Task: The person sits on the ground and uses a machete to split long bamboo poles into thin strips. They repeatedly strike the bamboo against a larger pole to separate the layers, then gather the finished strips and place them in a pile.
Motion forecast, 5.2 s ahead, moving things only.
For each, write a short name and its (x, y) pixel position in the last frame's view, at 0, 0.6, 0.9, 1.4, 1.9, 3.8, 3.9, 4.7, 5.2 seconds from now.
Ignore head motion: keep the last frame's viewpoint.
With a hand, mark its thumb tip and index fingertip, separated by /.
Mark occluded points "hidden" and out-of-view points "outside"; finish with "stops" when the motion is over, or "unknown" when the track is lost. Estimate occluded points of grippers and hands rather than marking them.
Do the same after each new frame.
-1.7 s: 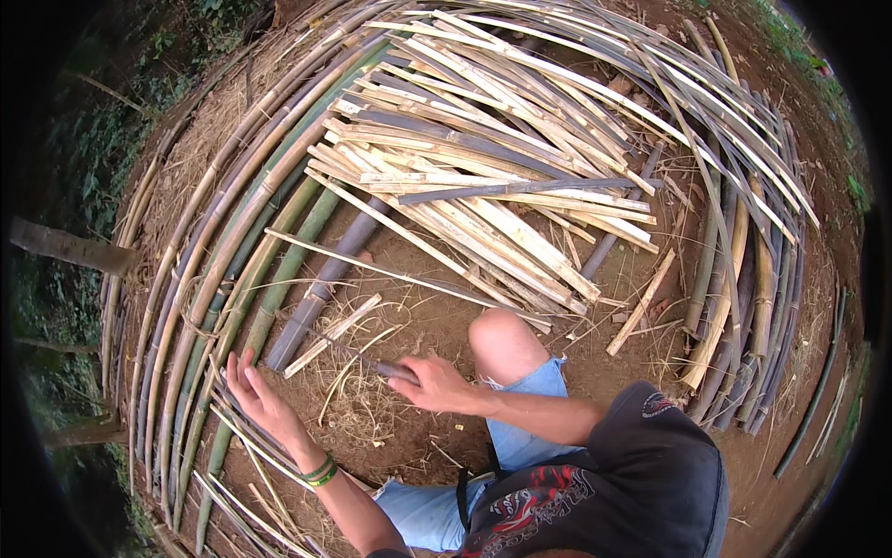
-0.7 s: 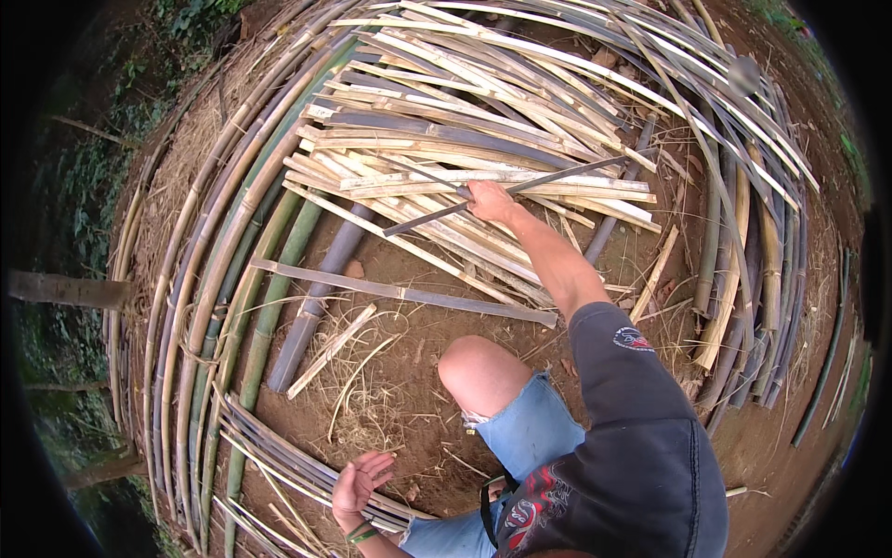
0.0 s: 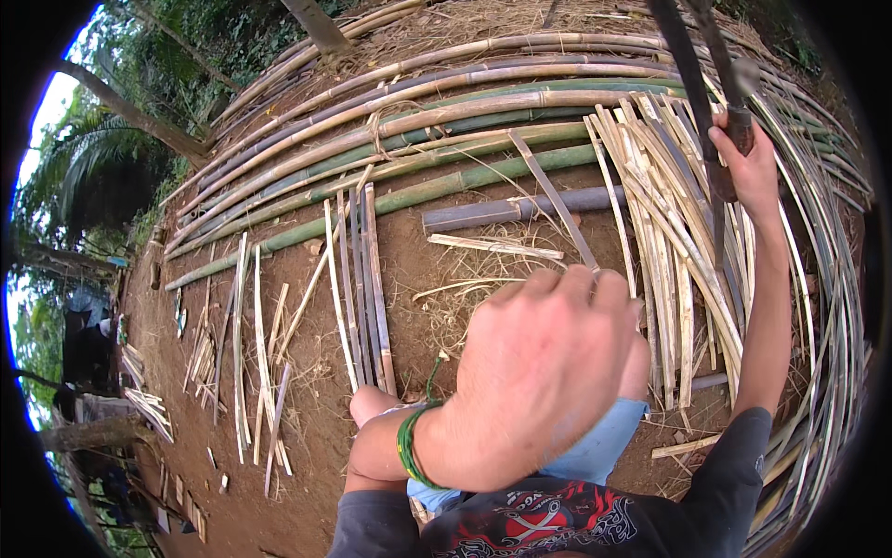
machete: (716, 49) (402, 43) (281, 115) (427, 242) (394, 264) (328, 300) (274, 318) (343, 318) (362, 311)
dark bamboo strip: (704, 119) (342, 180) (133, 348) (174, 355) (123, 394) (231, 377) (247, 361) (248, 352) (225, 399)
left hand: (615, 303)/(592, 299) (234, 108)/(251, 80) (137, 189)/(183, 149) (80, 363)/(107, 319) (95, 360)/(107, 320) (216, 433)/(224, 375) (222, 439)/(223, 379) (202, 423)/(221, 375) (138, 459)/(171, 392)
right hand: (711, 130)/(714, 122) (408, 145)/(414, 123) (331, 222)/(341, 208) (463, 356)/(461, 348) (445, 386)/(447, 379) (399, 394)/(411, 397) (390, 417)/(405, 420) (399, 361)/(412, 371) (418, 381)/(431, 391)

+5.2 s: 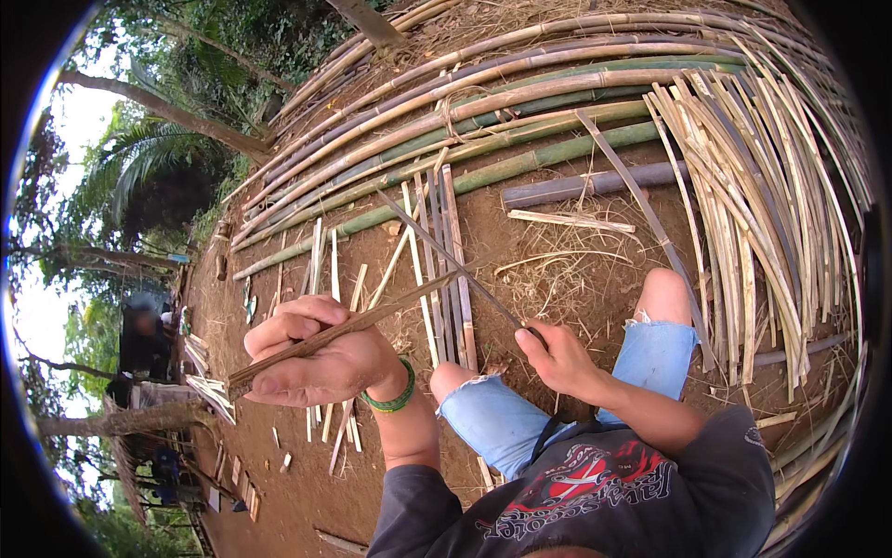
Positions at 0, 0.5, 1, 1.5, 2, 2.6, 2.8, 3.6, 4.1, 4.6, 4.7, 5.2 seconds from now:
machete: (463, 272) (461, 291) (436, 297) (487, 281) (542, 263) (420, 258) (377, 285) (324, 246) (298, 271) (425, 240) (381, 269) (414, 256)
dark bamboo strip: (383, 310) (372, 319) (375, 315) (369, 291) (374, 268) (352, 268) (347, 267) (349, 256) (355, 266) (369, 263) (368, 269) (375, 264)
left hand: (248, 397)/(292, 332) (249, 425)/(282, 370) (246, 420)/(282, 367) (222, 371)/(264, 323) (208, 341)/(249, 298) (202, 314)/(232, 283) (204, 334)/(238, 273) (234, 298)/(257, 283) (252, 312)/(270, 288) (254, 327)/(265, 293) (256, 330)/(270, 299) (260, 332)/(290, 298)
right hand: (516, 334)/(526, 347) (512, 350)/(524, 359) (516, 350)/(521, 354) (538, 311)/(544, 324) (555, 281)/(563, 299) (480, 326)/(486, 334) (462, 355)/(467, 358) (429, 343)/(439, 359) (436, 342)/(450, 350) (476, 306)/(484, 327) (466, 334)/(474, 347) (496, 314)/(502, 337)

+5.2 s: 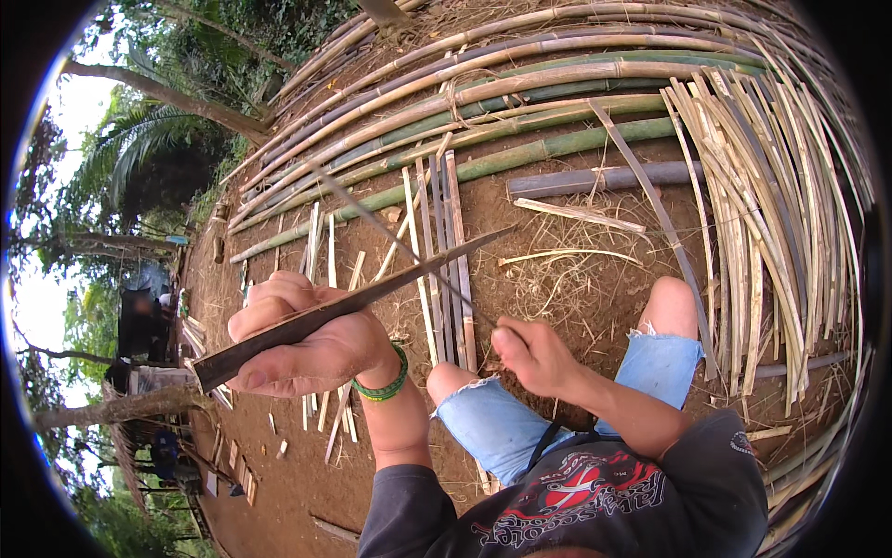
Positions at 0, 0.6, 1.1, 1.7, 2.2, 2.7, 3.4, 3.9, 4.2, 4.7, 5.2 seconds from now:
machete: (415, 258) (520, 248) (393, 290) (546, 267) (554, 275) (510, 251) (557, 274) (517, 279) (544, 291) (550, 300) (546, 293)
dark bamboo strip: (369, 293) (354, 271) (368, 295) (362, 274) (367, 250) (365, 246) (349, 231) (346, 263) (353, 267) (357, 269) (365, 263)
left hand: (238, 383)/(272, 330) (207, 320)/(234, 288) (158, 368)/(208, 312) (158, 352)/(218, 278) (151, 282)/(208, 253) (143, 263)/(184, 240) (154, 223)/(182, 215) (145, 277)/(176, 243) (146, 292)/(179, 226) (146, 299)/(194, 234) (149, 303)/(188, 242)
right hand: (503, 327)/(507, 348) (542, 279)/(552, 308) (501, 349)/(510, 369) (556, 293)/(565, 319) (562, 294)/(572, 318) (550, 287)/(558, 310) (570, 295)/(578, 320) (533, 308)/(538, 333) (550, 309)/(556, 334) (552, 315)/(554, 341) (550, 322)/(550, 345)

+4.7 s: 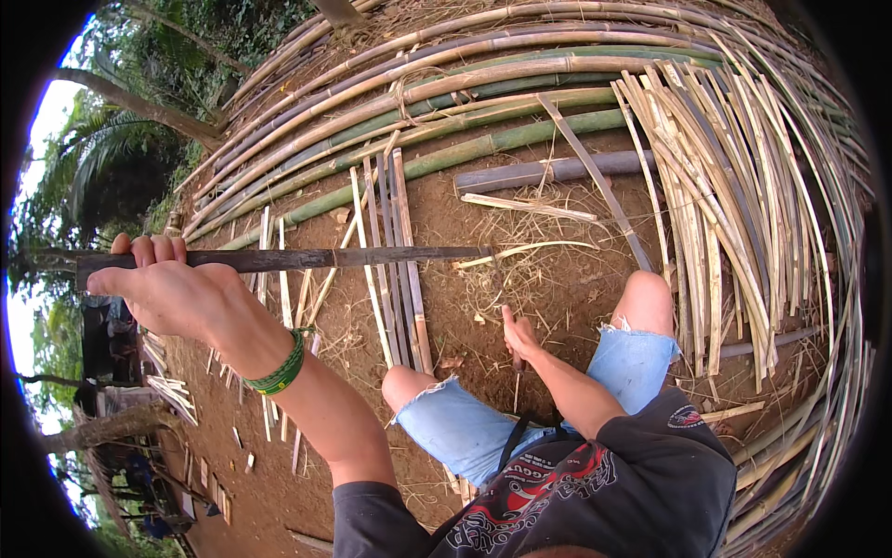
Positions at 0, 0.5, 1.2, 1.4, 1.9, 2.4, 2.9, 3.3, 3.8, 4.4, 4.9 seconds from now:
machete: (502, 293) (497, 286) (480, 298) (489, 297) (447, 267) (403, 320) (407, 306) (366, 357) (403, 352) (404, 319) (499, 286)
dark bamboo strip: (293, 259) (300, 253) (294, 263) (301, 263) (275, 272) (304, 373) (304, 385) (324, 396) (329, 415) (330, 400) (361, 375)
left hand: (92, 295)/(136, 229) (96, 300)/(130, 236) (92, 303)/(129, 246) (92, 309)/(128, 259) (95, 314)/(131, 268) (152, 494)/(194, 444) (178, 519)/(207, 469) (200, 542)/(222, 491) outside/(238, 507) outside/(245, 507) outside/(243, 513)
right hand: (504, 308)/(509, 333) (503, 315)/(505, 338) (495, 315)/(498, 336) (497, 317)/(498, 341) (479, 322)/(481, 350) (459, 389)/(474, 396) (461, 409)/(474, 411) (466, 418)/(476, 420) (469, 430)/(481, 428) (468, 401)/(480, 403) (511, 307)/(529, 326)

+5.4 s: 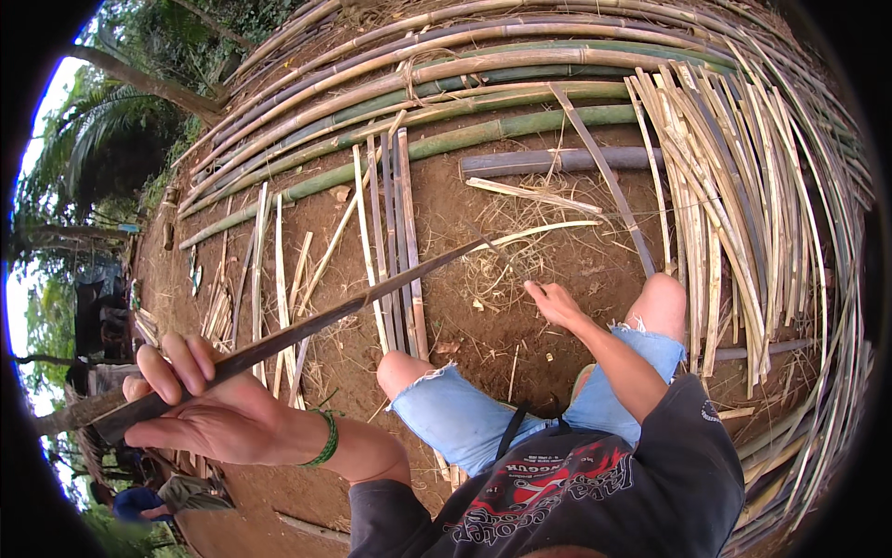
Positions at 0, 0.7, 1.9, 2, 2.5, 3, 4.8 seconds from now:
machete: (510, 265) (473, 279) (308, 375) (355, 333) (391, 299) (396, 323) (512, 265)
dark bamboo strip: (307, 329) (332, 335) (363, 364) (353, 376) (362, 374) (373, 370) (356, 328)
left hand: (132, 451)/(145, 395) (155, 451)/(182, 463) outside/(240, 507) outside/(245, 509) outside/(254, 521) outside/(257, 522) (142, 487)/(195, 456)
right hand: (525, 286)/(541, 306) (497, 302)/(512, 317) (438, 414)/(446, 402) (450, 387)/(466, 386) (468, 378)/(487, 381) (480, 354)/(497, 361) (526, 279)/(537, 298)

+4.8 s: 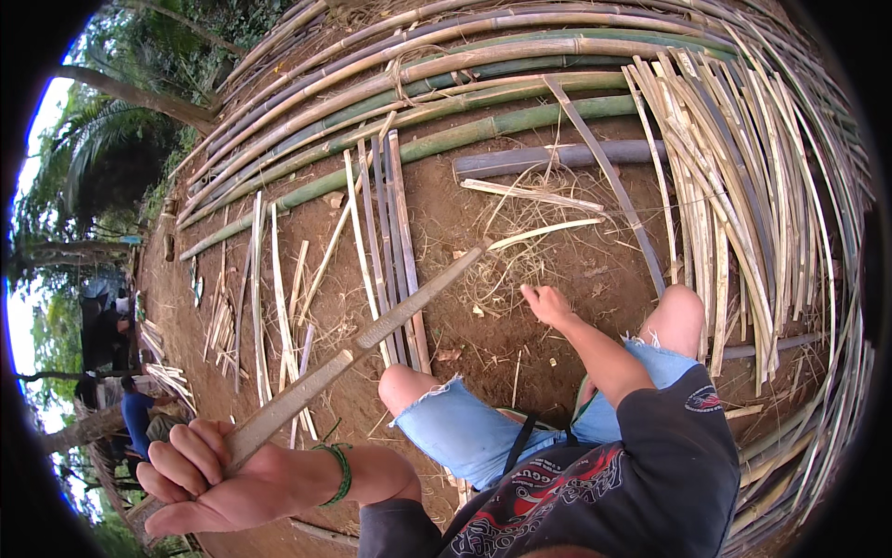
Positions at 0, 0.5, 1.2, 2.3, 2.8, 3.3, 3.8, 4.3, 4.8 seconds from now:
machete: (507, 271) (485, 283) (509, 265) (520, 274) (391, 330) (500, 302) (377, 166) outside outside
dark bamboo strip: (334, 367) (313, 353) (284, 353) (283, 351) (297, 406) (315, 403) (289, 361) (331, 103) (363, 208)
left hand: (148, 528)/(193, 498) (134, 506)/(157, 460) (96, 494)/(110, 422) (93, 460)/(94, 427) (136, 534)/(171, 500) (163, 557)/(180, 502) (107, 497)/(136, 449) (226, 511)/(252, 414) (278, 389)/(275, 330)
right hand: (522, 285)/(535, 303) (509, 302)/(524, 319) (528, 286)/(539, 316) (530, 299)/(538, 327) (443, 390)/(460, 394) (501, 325)/(511, 350) (427, 315)/(451, 309) (345, 139)/(381, 136) (428, 54)/(465, 68)

